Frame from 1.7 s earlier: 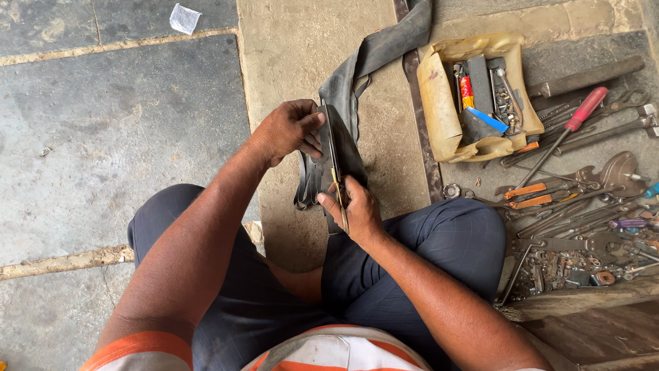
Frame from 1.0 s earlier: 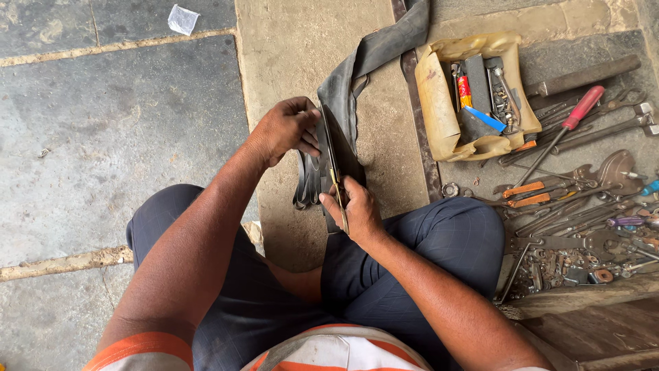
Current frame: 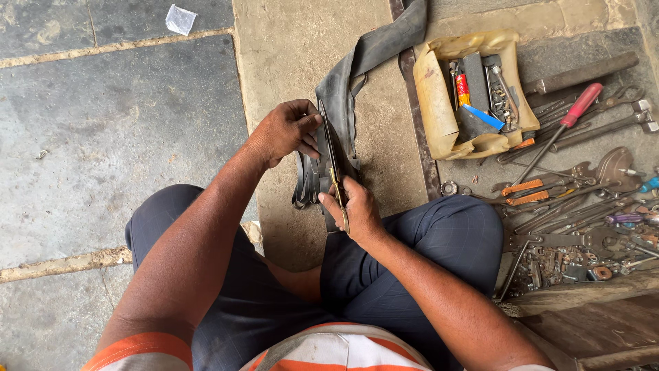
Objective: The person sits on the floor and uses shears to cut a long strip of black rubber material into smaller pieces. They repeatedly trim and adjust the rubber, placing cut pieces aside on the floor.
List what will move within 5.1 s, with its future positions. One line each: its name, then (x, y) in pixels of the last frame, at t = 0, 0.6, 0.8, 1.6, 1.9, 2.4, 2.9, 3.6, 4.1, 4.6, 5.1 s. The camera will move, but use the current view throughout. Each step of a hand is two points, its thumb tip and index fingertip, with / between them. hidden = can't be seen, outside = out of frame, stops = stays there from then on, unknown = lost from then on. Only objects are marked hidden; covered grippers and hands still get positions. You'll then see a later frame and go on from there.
brass-handled shears: (334, 173) (333, 171) (340, 167) (336, 168) (335, 168) (334, 169) (336, 167) (336, 168) (371, 152) (393, 151) (399, 149)
long wide black rubber tube: (339, 116) (338, 116) (345, 113) (344, 116) (342, 116) (341, 115) (338, 102) stops
thin black rubber strip: (305, 179) (304, 179) (308, 177) (307, 175) (306, 175) (305, 175) (306, 174) (306, 174) (309, 174) (311, 171) (327, 167)
left hand: (320, 116)/(319, 127) (323, 121)/(323, 130) (326, 121)/(325, 128) (324, 116)/(322, 117) (324, 119)/(317, 120) (325, 120)/(317, 121) (324, 125)/(319, 128) (322, 126)/(323, 129) (318, 112)/(318, 115) (317, 108)/(317, 112) (347, 141)/(350, 139)
right hand: (320, 196)/(332, 196) (319, 193)/(333, 195) (321, 189)/(333, 190) (319, 191)/(330, 188) (319, 191)/(330, 190) (319, 191)/(332, 194) (319, 190)/(331, 191) (319, 190)/(331, 191) (355, 172)/(377, 169) (387, 172)/(404, 144) (365, 112)/(364, 114)

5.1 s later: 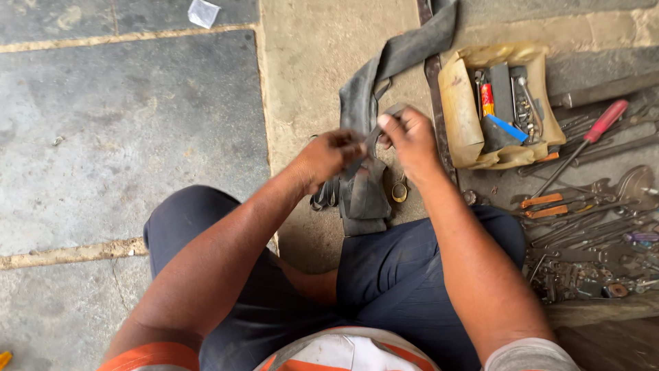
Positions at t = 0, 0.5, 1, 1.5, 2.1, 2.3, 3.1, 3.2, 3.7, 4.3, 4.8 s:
thin black rubber strip: (340, 173) (327, 181) (321, 187) (323, 185) (325, 182) (326, 180) (326, 184) (324, 185) (323, 195) (323, 184) (331, 189)
left hand: (361, 148)/(364, 146) (354, 139)/(352, 142) (342, 143)/(341, 137) (343, 145)/(345, 141) (338, 146)/(341, 141) (338, 136)/(336, 131) (349, 138)/(348, 140) (348, 140)/(346, 141) (349, 145)/(351, 142) (346, 136)/(344, 137) (355, 146)/(355, 140)
right hand: (380, 119)/(379, 122) (387, 113)/(395, 107) (352, 140)/(352, 130) (355, 141)/(358, 137) (359, 138)/(357, 122) (352, 144)/(354, 139) (357, 135)/(359, 128) (356, 138)/(359, 130) (356, 145)/(360, 140) (358, 130)/(361, 129) (362, 145)/(367, 139)

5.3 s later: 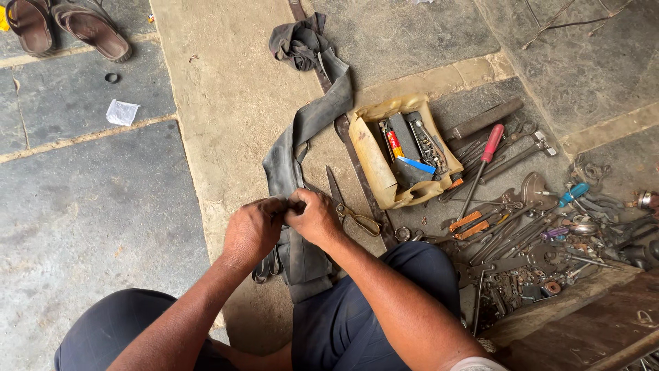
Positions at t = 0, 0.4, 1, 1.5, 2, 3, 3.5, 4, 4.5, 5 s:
thin black rubber strip: (268, 260) (267, 262) (269, 254) (263, 251) (258, 244) (266, 245) (298, 196) (288, 192) (284, 191) (298, 193)
left hand: (279, 213)/(285, 205) (277, 217)/(286, 208) (286, 220)/(283, 214) (282, 212)/(280, 190) (270, 186)/(264, 180) (282, 202)/(286, 177) (282, 206)/(290, 207) (284, 203)/(284, 189) (280, 199)/(284, 181) (282, 206)/(290, 208)
right hand: (288, 212)/(292, 205) (288, 214)/(291, 209) (303, 194)/(306, 192) (297, 185)/(298, 187) (283, 217)/(282, 213) (295, 187)/(292, 196) (359, 132)/(356, 135) (310, 159)/(308, 156) (297, 178)/(293, 180) (350, 135)/(349, 139)

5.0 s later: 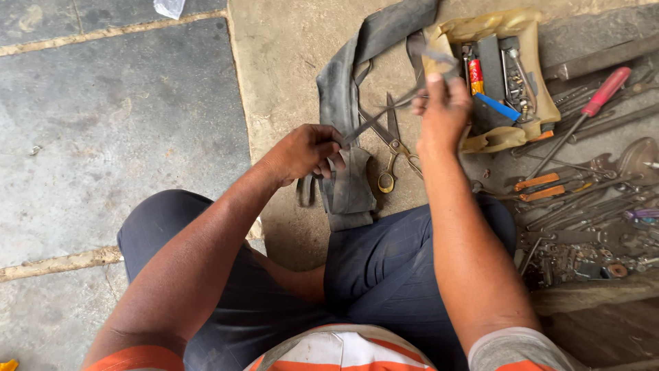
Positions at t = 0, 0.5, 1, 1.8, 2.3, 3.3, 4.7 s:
thin black rubber strip: (358, 131) (344, 127) (341, 125) (351, 119) (368, 106) (384, 108) (385, 106)
left hand: (339, 142)/(346, 146) (336, 132)/(346, 120) (335, 133)/(340, 122) (338, 132)/(339, 108) (335, 129)/(346, 116) (333, 138)/(336, 147) (322, 138)/(326, 142)
right hand: (435, 72)/(431, 78) (359, 113)/(358, 118) (341, 130)/(344, 112) (366, 100)/(363, 97) (417, 69)/(400, 83) (446, 66)/(434, 71) (461, 60)/(444, 65)

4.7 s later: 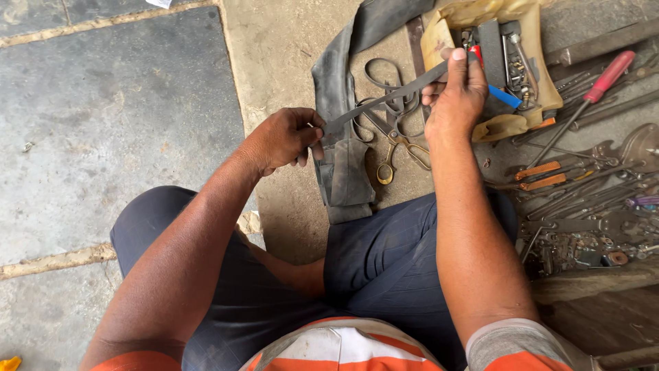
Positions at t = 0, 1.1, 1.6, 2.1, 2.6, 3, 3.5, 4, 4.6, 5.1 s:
brass-handled shears: (394, 136) (394, 136) (394, 136) (394, 136) (394, 136) (394, 136) (394, 136) (394, 136) (382, 131) (398, 136)
long wide black rubber tube: (334, 88) (334, 88) (334, 88) (334, 88) (334, 88) (334, 88) (334, 88) (334, 88) (334, 88) (342, 104)
thin black rubber strip: (384, 99) (384, 99) (367, 106) (372, 96) (387, 99) (384, 99) (394, 81) outside (582, 33) (582, 33)
left hand: (319, 132)/(324, 137) (327, 132)/(331, 139) (325, 125)/(337, 115) (333, 134)/(342, 126) (334, 134)/(336, 139) (334, 141)/(334, 138) (325, 156)/(327, 139) (315, 160)/(320, 142) (313, 162)/(306, 157) (356, 196)/(338, 181)
right hand: (463, 50)/(445, 55) (448, 55)/(432, 58) (382, 81)/(365, 110) (408, 66)/(399, 72) (419, 83)/(421, 89) (389, 116)/(412, 77) (415, 94)/(419, 81) outside (396, 131)/(411, 112) (401, 134)/(422, 116)

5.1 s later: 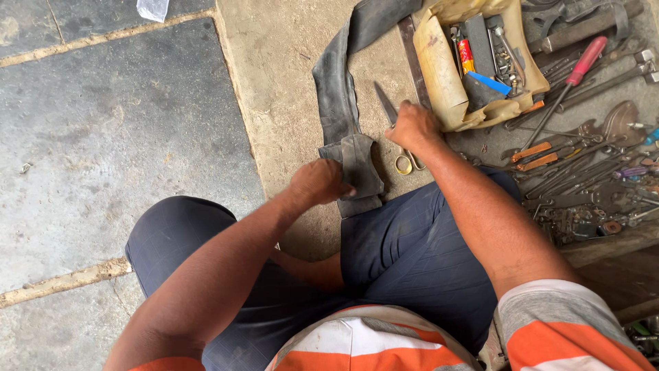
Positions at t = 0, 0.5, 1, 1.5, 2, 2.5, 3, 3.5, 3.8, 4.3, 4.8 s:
brass-handled shears: (397, 128) (404, 113) (403, 102) (376, 165) (409, 56) (362, 156) (364, 157) (362, 151) (410, 88) (439, 15) outside
long wide black rubber tube: (337, 103) (329, 115) (335, 115) (343, 128) (362, 110) (318, 105) (319, 103) (322, 108) (313, 100) (315, 95) (348, 93)
left hand: (353, 194)/(333, 182) (362, 194)/(359, 191) (315, 91)/(320, 90) (320, 96)/(332, 95) (367, 153)/(359, 148) (276, 64)/(280, 63) (265, 57)/(275, 42) (286, 86)/(271, 72) (317, 128)/(315, 126) (329, 28)/outside (326, 88)/(334, 92)
right hand: (389, 131)/(408, 112) (394, 111)/(410, 97) (393, 99)/(400, 93) (360, 150)/(369, 145) (395, 30)/(400, 24) (360, 166)/(363, 142) (353, 177)/(367, 152) (349, 162)/(353, 150) (377, 98)/(382, 97) (365, 88)/(365, 89) (356, 85)/(377, 38)

